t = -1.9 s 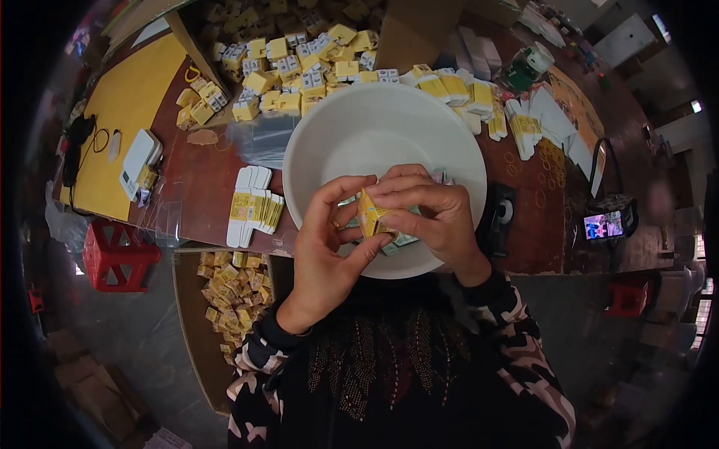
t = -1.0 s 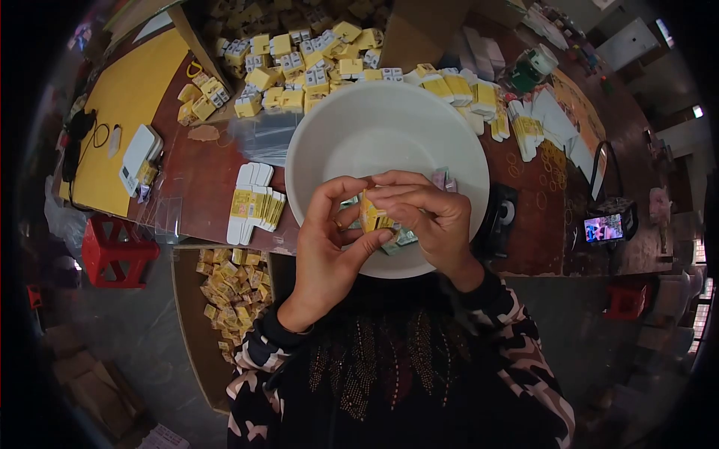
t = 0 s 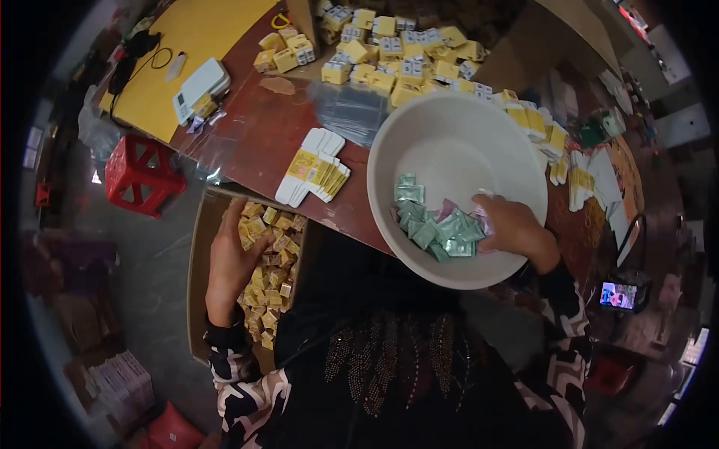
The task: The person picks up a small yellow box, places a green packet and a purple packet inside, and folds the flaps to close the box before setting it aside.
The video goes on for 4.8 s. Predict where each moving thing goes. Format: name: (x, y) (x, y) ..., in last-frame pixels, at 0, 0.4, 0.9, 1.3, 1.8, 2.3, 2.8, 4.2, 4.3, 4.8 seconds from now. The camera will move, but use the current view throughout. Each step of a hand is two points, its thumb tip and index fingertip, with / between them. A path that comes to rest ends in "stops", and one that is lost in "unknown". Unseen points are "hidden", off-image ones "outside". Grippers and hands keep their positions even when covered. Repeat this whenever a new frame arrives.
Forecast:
small yellow box: (302, 165) (302, 165) (308, 159) (367, 173) (453, 215) (447, 239) (440, 224) (439, 200) stops
green packet: hidden hidden hidden (509, 208) (509, 208) (509, 208) (509, 208) hidden hidden (507, 184)
left hand: (269, 238)/(243, 197) (317, 180)/(290, 140) (320, 185)/(286, 135) (373, 202)/(342, 128) (432, 252)/(441, 198) (435, 250)/(442, 218) (432, 239)/(424, 199) (421, 223)/(420, 164) (419, 226)/(422, 170) (432, 228)/(430, 182)
right hand: (486, 244)/(477, 196) (457, 221)/(460, 194) (462, 212)/(462, 192) (424, 223)/(435, 156) (445, 238)/(454, 173) (443, 237)/(442, 200) (441, 235)/(434, 202) (491, 208)/(491, 198) (493, 206)/(492, 198) (511, 203)/(513, 183)

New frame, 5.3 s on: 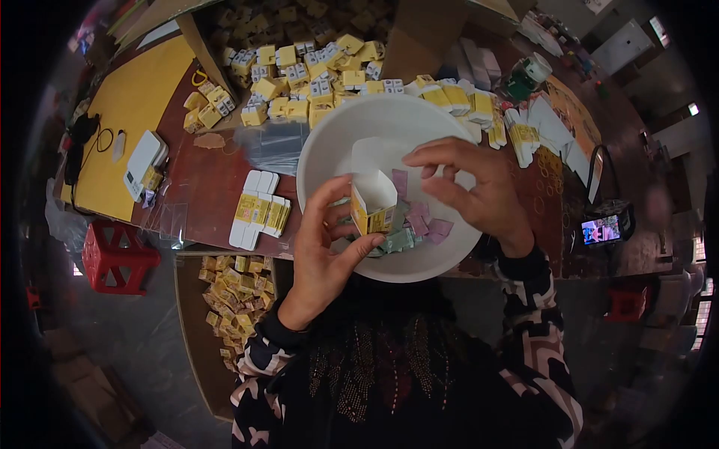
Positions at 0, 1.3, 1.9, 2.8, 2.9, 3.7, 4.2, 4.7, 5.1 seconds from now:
small yellow box: (373, 204) (382, 225) (379, 231) hidden hidden hidden hidden hidden hidden
small yellow box: hidden (253, 206) (253, 206) (246, 200) (239, 198) (384, 230) (381, 221) (368, 223) (374, 223)
left hand: (380, 237)/(353, 181) (390, 243)/(359, 178) (384, 242)/(358, 185) (260, 219)/(229, 185) (251, 218)/(216, 182) (385, 256)/(386, 220) (387, 243)/(356, 199) stops
right hand: (416, 203)/(407, 165) (385, 234)/(369, 212) (389, 242)/(372, 213) (410, 211)/(400, 184) (405, 212)/(397, 183) (393, 240)/(375, 190) (392, 227)/(372, 201) (383, 235)/(372, 215) (388, 218)/(379, 204)

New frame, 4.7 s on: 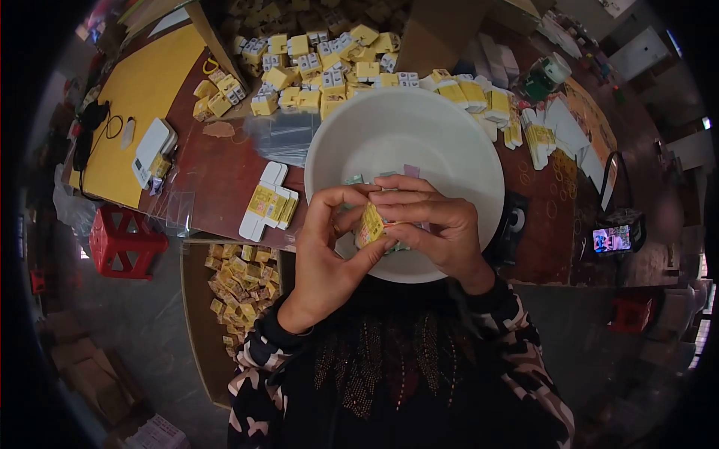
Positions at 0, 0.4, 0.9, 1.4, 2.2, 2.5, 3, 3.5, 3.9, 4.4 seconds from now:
small yellow box: (374, 224) (380, 224) (381, 225) (363, 206) (383, 201) (407, 209) (410, 207) (419, 239) (411, 232) (402, 223)
purple packet: hidden hidden hidden hidden (457, 185) (426, 187) hidden hidden hidden hidden
left hand: (392, 245)/(362, 197) (392, 247)/(367, 194) (393, 244)/(364, 196) (369, 215)/(334, 170) (377, 229)/(378, 185) (405, 239)/(396, 191) (407, 240)/(385, 180) (413, 256)/(414, 217) (405, 242)/(380, 186) (404, 240)/(382, 183)
right hand: (390, 235)/(379, 214) (396, 218)/(387, 204) (395, 233)/(391, 213) (455, 186)/(465, 122) (455, 198)/(450, 185) (433, 194)/(433, 172) (454, 204)/(455, 162) (414, 243)/(401, 196) (405, 249)/(394, 206) (408, 222)/(394, 201)

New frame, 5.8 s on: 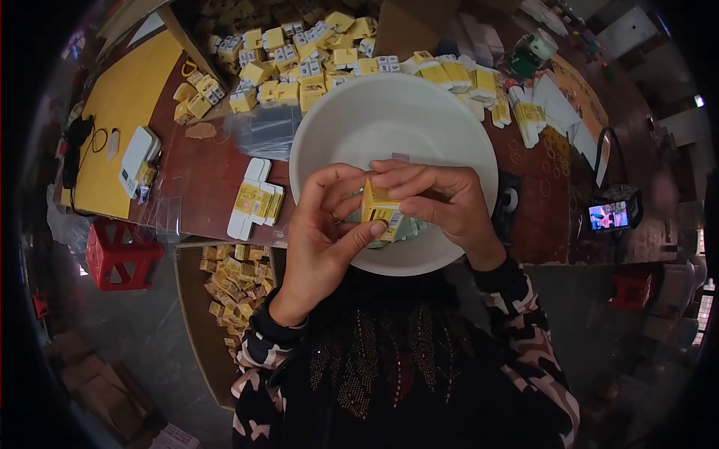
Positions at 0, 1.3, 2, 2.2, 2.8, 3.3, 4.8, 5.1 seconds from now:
small yellow box: (248, 199) (248, 199) (325, 210) (364, 219) (375, 238) (372, 222) (369, 216) (339, 196)
left hand: (382, 225)/(359, 171) (248, 233)/(217, 200) (334, 241)/(296, 180) (367, 255)/(346, 190) (375, 254)/(377, 220) (368, 232)/(346, 183) (371, 227)/(367, 196) (341, 208)/(320, 186)
right hand: (402, 212)/(391, 198) (422, 162)/(410, 150) (344, 240)/(342, 163) (369, 241)/(364, 168) (389, 243)/(363, 195) (379, 232)/(359, 193) (385, 221)/(384, 206) (445, 124)/(434, 111)

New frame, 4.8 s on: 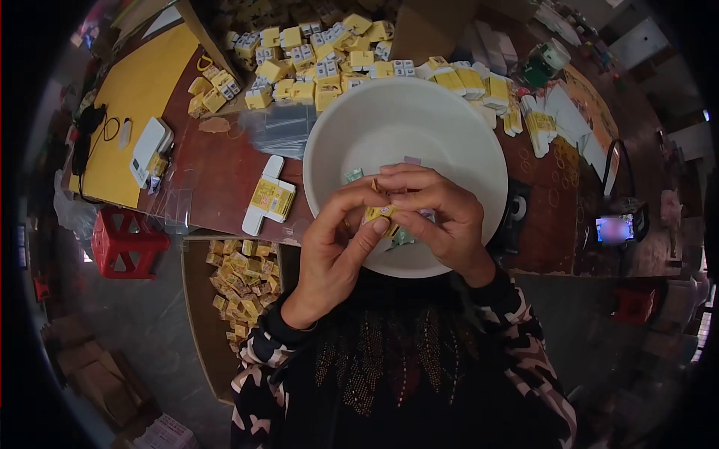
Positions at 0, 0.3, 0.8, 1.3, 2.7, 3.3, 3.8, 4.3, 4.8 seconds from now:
small yellow box: (380, 217) (353, 196) (326, 177) (360, 178) (389, 218) (383, 211) (378, 219) hidden hidden
purple packet: (412, 161) (412, 161) (410, 172) (408, 147) hidden hidden hidden hidden hidden
left hand: (383, 228)/(380, 197) (354, 208)/(334, 185) (326, 201)/(327, 157) (363, 209)/(346, 161) (385, 232)/(357, 172) (390, 229)/(366, 172) (380, 228)/(355, 172) (259, 241)/(224, 202) (264, 208)/(231, 168)
right hand: (396, 223)/(397, 207) (459, 130)/(449, 117) (413, 176)/(414, 164) (416, 157)/(414, 148) (385, 236)/(372, 194) (393, 211)/(380, 189) (385, 227)/(371, 198) (403, 183)/(393, 143) (403, 196)/(391, 160)

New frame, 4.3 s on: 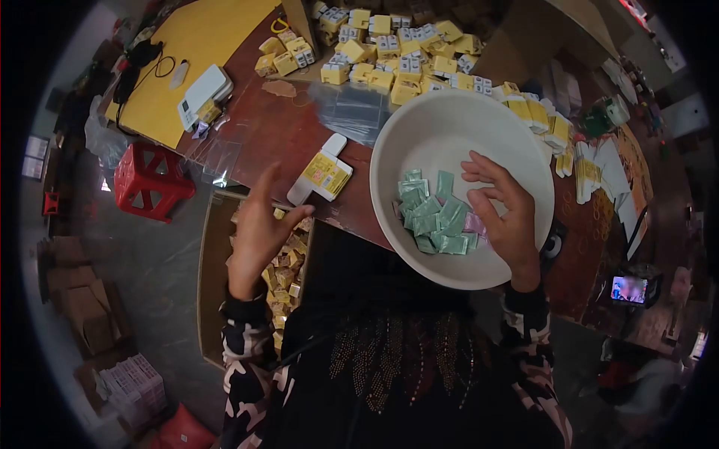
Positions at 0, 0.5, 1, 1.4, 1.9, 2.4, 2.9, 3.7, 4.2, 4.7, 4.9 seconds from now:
small yellow box: (320, 171) (317, 163) (446, 226) (442, 244) (445, 228) (446, 226) (442, 223) (444, 225) (432, 221) (476, 189) (451, 193)
left hand: (307, 214)/(282, 165) (322, 182)/(299, 134) (443, 255)/(453, 212) (440, 258)/(451, 218) (446, 245)/(435, 166) (448, 248)/(441, 169) (448, 239)/(438, 171) (436, 214)/(453, 204) (433, 205)/(446, 192) (456, 264)/(422, 131) (453, 226)/(450, 150)
right hand: (470, 195)/(471, 155) (467, 207)/(465, 171) (445, 245)/(458, 177) (454, 238)/(445, 198) (452, 244)/(442, 211) (458, 223)/(453, 206) (453, 231)/(455, 212) (444, 253)/(458, 201) (438, 250)/(457, 205) (489, 203)/(500, 164) (464, 214)/(467, 188)

